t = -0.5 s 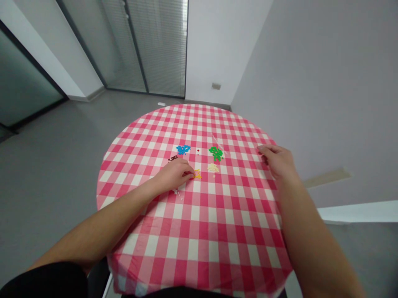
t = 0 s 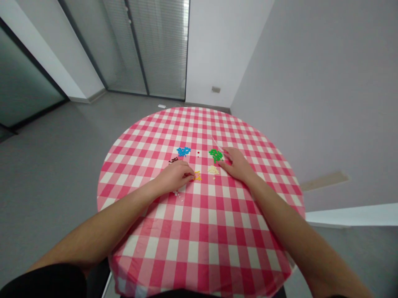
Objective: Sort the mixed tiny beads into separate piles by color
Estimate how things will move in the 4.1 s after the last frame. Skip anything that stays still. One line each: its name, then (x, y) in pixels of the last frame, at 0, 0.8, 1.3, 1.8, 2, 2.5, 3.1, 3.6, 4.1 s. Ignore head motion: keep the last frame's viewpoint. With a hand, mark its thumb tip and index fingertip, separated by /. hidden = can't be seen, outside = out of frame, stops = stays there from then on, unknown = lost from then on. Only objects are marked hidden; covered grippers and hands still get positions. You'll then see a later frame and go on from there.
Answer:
pile of green beads: (215, 155) hidden hidden hidden hidden (260, 163) (264, 163) (265, 165) (269, 166)
right hand: (219, 161)/(221, 148) (211, 152)/(208, 153) (224, 157)/(221, 159) (231, 157)/(229, 159) (236, 157)/(234, 160) (253, 160)/(252, 163) (255, 159)/(256, 159) (268, 155)/(264, 158) unknown

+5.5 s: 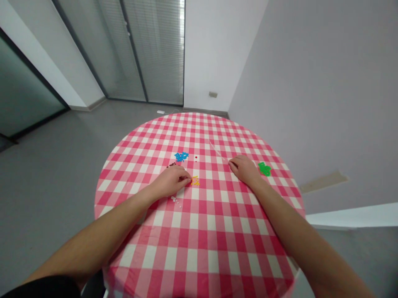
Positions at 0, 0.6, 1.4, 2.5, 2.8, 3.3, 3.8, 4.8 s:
left hand: (190, 179)/(192, 184) (190, 179)/(191, 184) (189, 179)/(191, 184) (188, 176)/(189, 181) (186, 174)/(187, 178) stops
right hand: (230, 163)/(228, 166) (235, 159)/(234, 162) (236, 153)/(236, 154) (255, 158)/(258, 161) (233, 153)/(232, 152) unknown

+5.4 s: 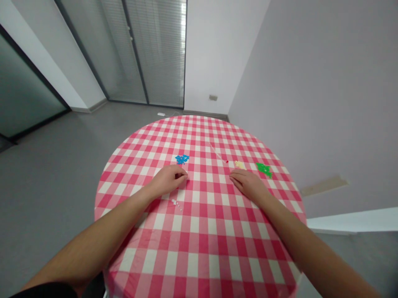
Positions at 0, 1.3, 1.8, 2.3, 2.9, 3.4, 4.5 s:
pile of blue beads: (182, 159) (182, 159) (180, 160) hidden hidden hidden (244, 179)
left hand: (187, 176)/(187, 181) (165, 156)/(166, 158) (165, 155)/(166, 157) (165, 155)/(166, 158) (166, 157)/(167, 160) (167, 158)/(167, 160) (164, 155)/(166, 157)
right hand: (232, 178)/(228, 179) (202, 169)/(200, 160) (173, 162)/(171, 159) (184, 163)/(182, 165) (217, 177)/(212, 176) (218, 177)/(214, 175) (200, 180)/(198, 168)

